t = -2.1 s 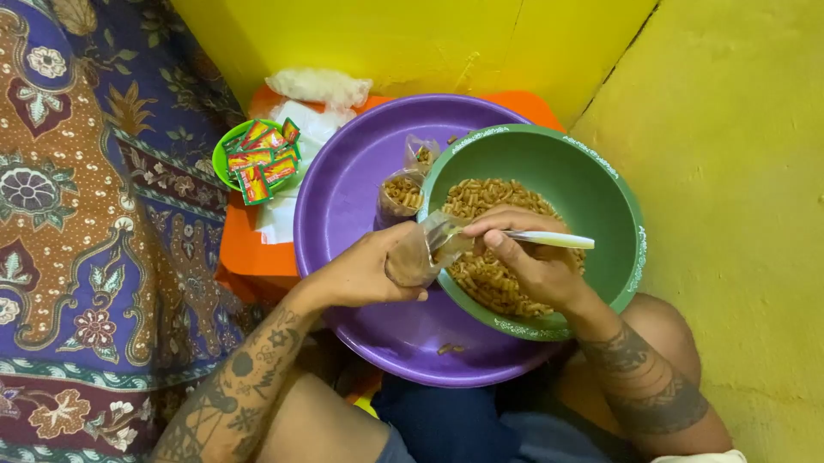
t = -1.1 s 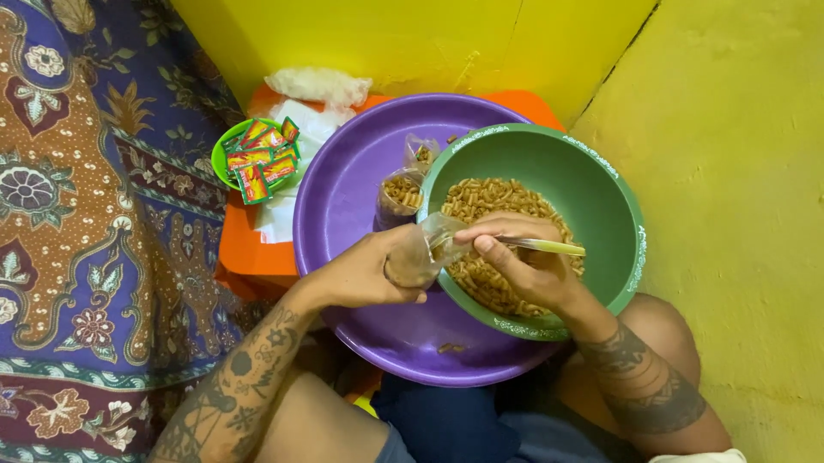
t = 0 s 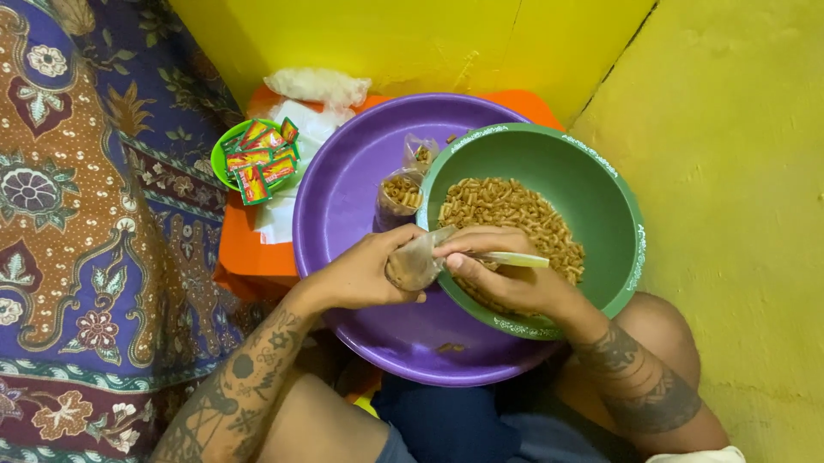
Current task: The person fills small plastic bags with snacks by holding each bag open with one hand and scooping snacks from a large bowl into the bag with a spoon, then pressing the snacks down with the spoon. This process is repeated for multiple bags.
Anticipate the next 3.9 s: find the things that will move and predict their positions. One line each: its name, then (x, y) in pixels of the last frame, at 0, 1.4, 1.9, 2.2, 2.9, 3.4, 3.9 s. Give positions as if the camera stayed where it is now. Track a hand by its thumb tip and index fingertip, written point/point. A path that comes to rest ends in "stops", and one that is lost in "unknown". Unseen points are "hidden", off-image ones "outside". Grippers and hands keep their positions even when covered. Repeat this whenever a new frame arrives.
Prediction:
clear plastic snack bag: (413, 261) (417, 262) (417, 263) (421, 259) (417, 259) (419, 257) (329, 176)
metal spoon: (483, 256) (485, 256) (484, 254) (501, 243) (491, 255) (503, 251) (546, 175)
left hand: (420, 301)/(432, 251) (420, 302)/(433, 251) (420, 306)/(434, 254) (420, 302)/(434, 250) (421, 304)/(430, 254) (426, 299)/(429, 250) (370, 227)/(349, 170)
right hand: (452, 260)/(436, 257) (452, 260)/(437, 257) (452, 259)/(439, 258) (469, 244)/(453, 244) (459, 255)/(438, 250) (464, 249)/(448, 242) (541, 164)/(520, 172)

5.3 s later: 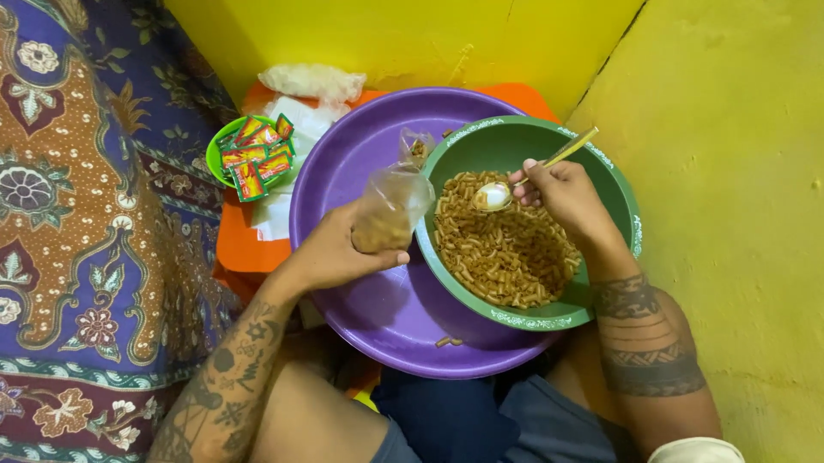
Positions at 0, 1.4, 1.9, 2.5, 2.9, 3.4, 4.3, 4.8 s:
clear plastic snack bag: (388, 213) (411, 257) (413, 239) (415, 243) (415, 245) stops
metal spoon: (537, 168) (477, 222) (502, 237) (488, 240) (491, 239) (479, 245) stops
left hand: (399, 265)/(394, 219) (407, 299)/(409, 266) (428, 276)/(425, 229) (422, 277)/(423, 239) (421, 275)/(424, 234) stops
right hand: (528, 160)/(514, 179) (454, 215)/(440, 230) (471, 232)/(449, 226) (459, 240)/(438, 234) (463, 239)/(442, 234) (447, 248)/(432, 244) stops

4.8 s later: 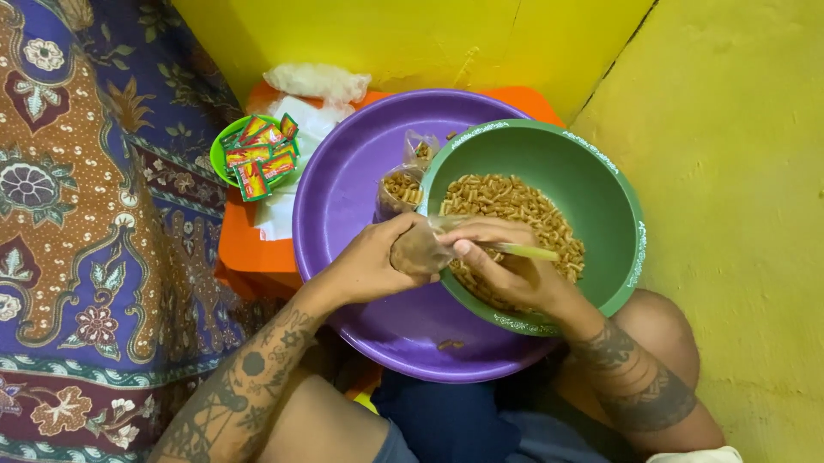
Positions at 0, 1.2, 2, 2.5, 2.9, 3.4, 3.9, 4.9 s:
clear plastic snack bag: (418, 247) (421, 245) (427, 262) (427, 258) (425, 254) (425, 253) (428, 255) (429, 259)
metal spoon: (488, 246) (488, 252) (513, 231) (512, 229) (515, 225) (509, 229) (517, 229) (507, 229)
left hand: (427, 278)/(435, 232) (427, 276)/(437, 231) (430, 305)/(434, 268) (433, 304)/(435, 269) (435, 306)/(444, 259) (436, 300)/(443, 256) (434, 298)/(439, 250) (429, 316)/(441, 259)
right hand: (462, 243)/(439, 239) (460, 249)/(436, 243) (482, 234)/(458, 235) (481, 235)/(459, 236) (485, 231)/(464, 232) (474, 233)/(454, 233) (476, 235)/(460, 235) (474, 234)/(472, 223)

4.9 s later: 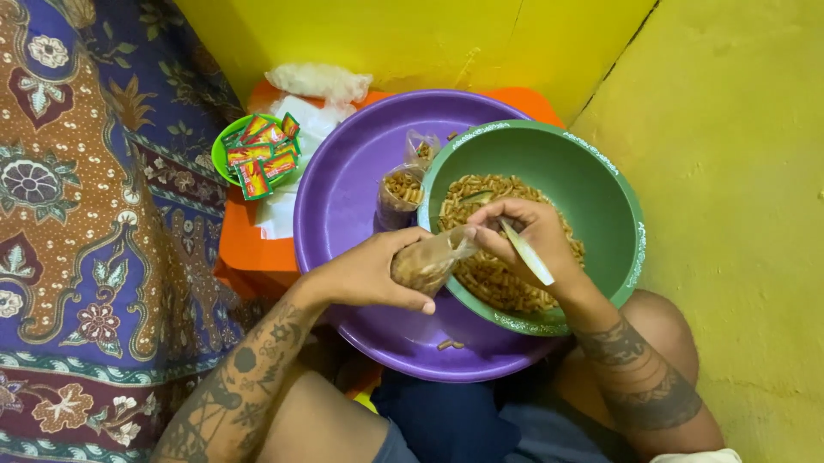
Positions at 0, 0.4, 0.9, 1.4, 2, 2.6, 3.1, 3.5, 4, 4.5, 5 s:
clear plastic snack bag: (429, 260) (415, 249) (400, 215) (394, 206) (417, 233) (417, 234) (415, 242) (410, 244) (420, 249) stops
metal spoon: (506, 229) (518, 222) (547, 166) (540, 183) (513, 152) (491, 223) (508, 248) (500, 244) (501, 238) (504, 231) (499, 228)
left hand: (429, 316)/(440, 259) (415, 301)/(422, 255) (412, 262)/(407, 208) (416, 260)/(407, 209) (435, 284)/(433, 242) (433, 282)/(435, 233) (434, 282)/(430, 249) (422, 284)/(422, 247) (430, 282)/(433, 247) stops
right hand: (473, 234)/(472, 223) (478, 227)/(474, 213) (536, 159)/(552, 201) (532, 186)/(529, 191) (489, 158)/(482, 160) (456, 223)/(445, 223) (461, 237)/(448, 243) (456, 237)/(447, 240) (464, 223)/(448, 233) (457, 232)/(448, 227) (458, 229)/(444, 228)

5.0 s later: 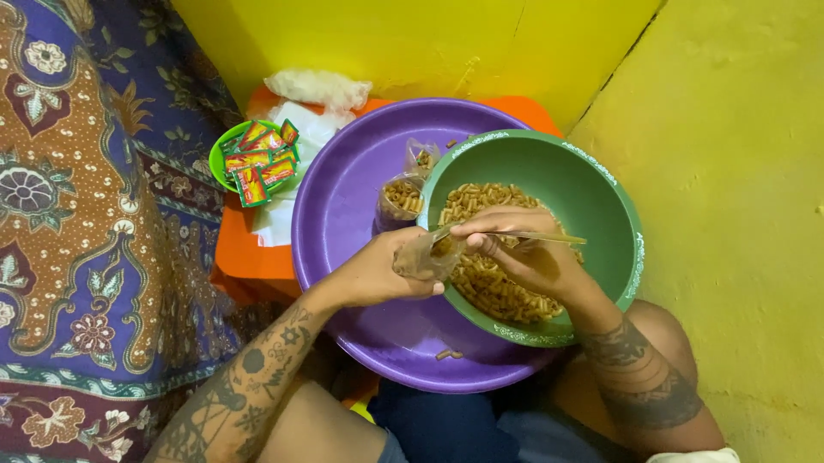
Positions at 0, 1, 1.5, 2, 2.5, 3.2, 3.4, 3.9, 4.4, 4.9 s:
clear plastic snack bag: (426, 255) (422, 254) (430, 249) (423, 255) (429, 255) (419, 250) (409, 245) (423, 254) stops
metal spoon: (507, 234) (492, 238) (509, 232) (498, 237) (501, 225) (526, 221) (538, 199) (541, 217) (512, 241) (492, 252)
left hand: (436, 290)/(438, 256) (436, 288)/(436, 256) (440, 307)/(448, 240) (437, 301)/(442, 250) (437, 300)/(441, 250) (427, 310)/(438, 260) (421, 307)/(436, 245) (431, 300)/(436, 254) (433, 297)/(433, 255) (434, 308)/(437, 261)
right hand: (466, 235)/(452, 233) (457, 243)/(436, 240) (474, 230)/(456, 231) (466, 239)/(443, 236) (468, 216)/(458, 207) (483, 204)/(470, 188) (513, 189)/(496, 179) (508, 206)/(479, 200) (473, 233)/(448, 223) (463, 251)/(436, 240)

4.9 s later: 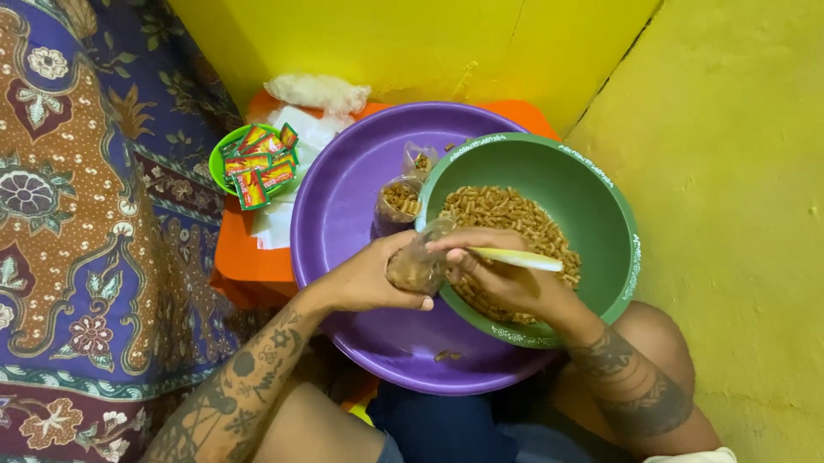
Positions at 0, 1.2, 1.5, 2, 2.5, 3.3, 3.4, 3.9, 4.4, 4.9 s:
metal spoon: (487, 253) (506, 234) (492, 245) (499, 244) (510, 239) (490, 244) (498, 241) (503, 240) (513, 236) (507, 239)
right hand: (458, 252)/(431, 242) (468, 234)/(444, 233) (452, 245)/(428, 247) (461, 240)/(436, 237) (470, 240)/(446, 239) (451, 247)/(430, 246) (461, 239)/(436, 239) (464, 239)/(440, 238) (471, 234)/(450, 234) (464, 238)/(444, 241)

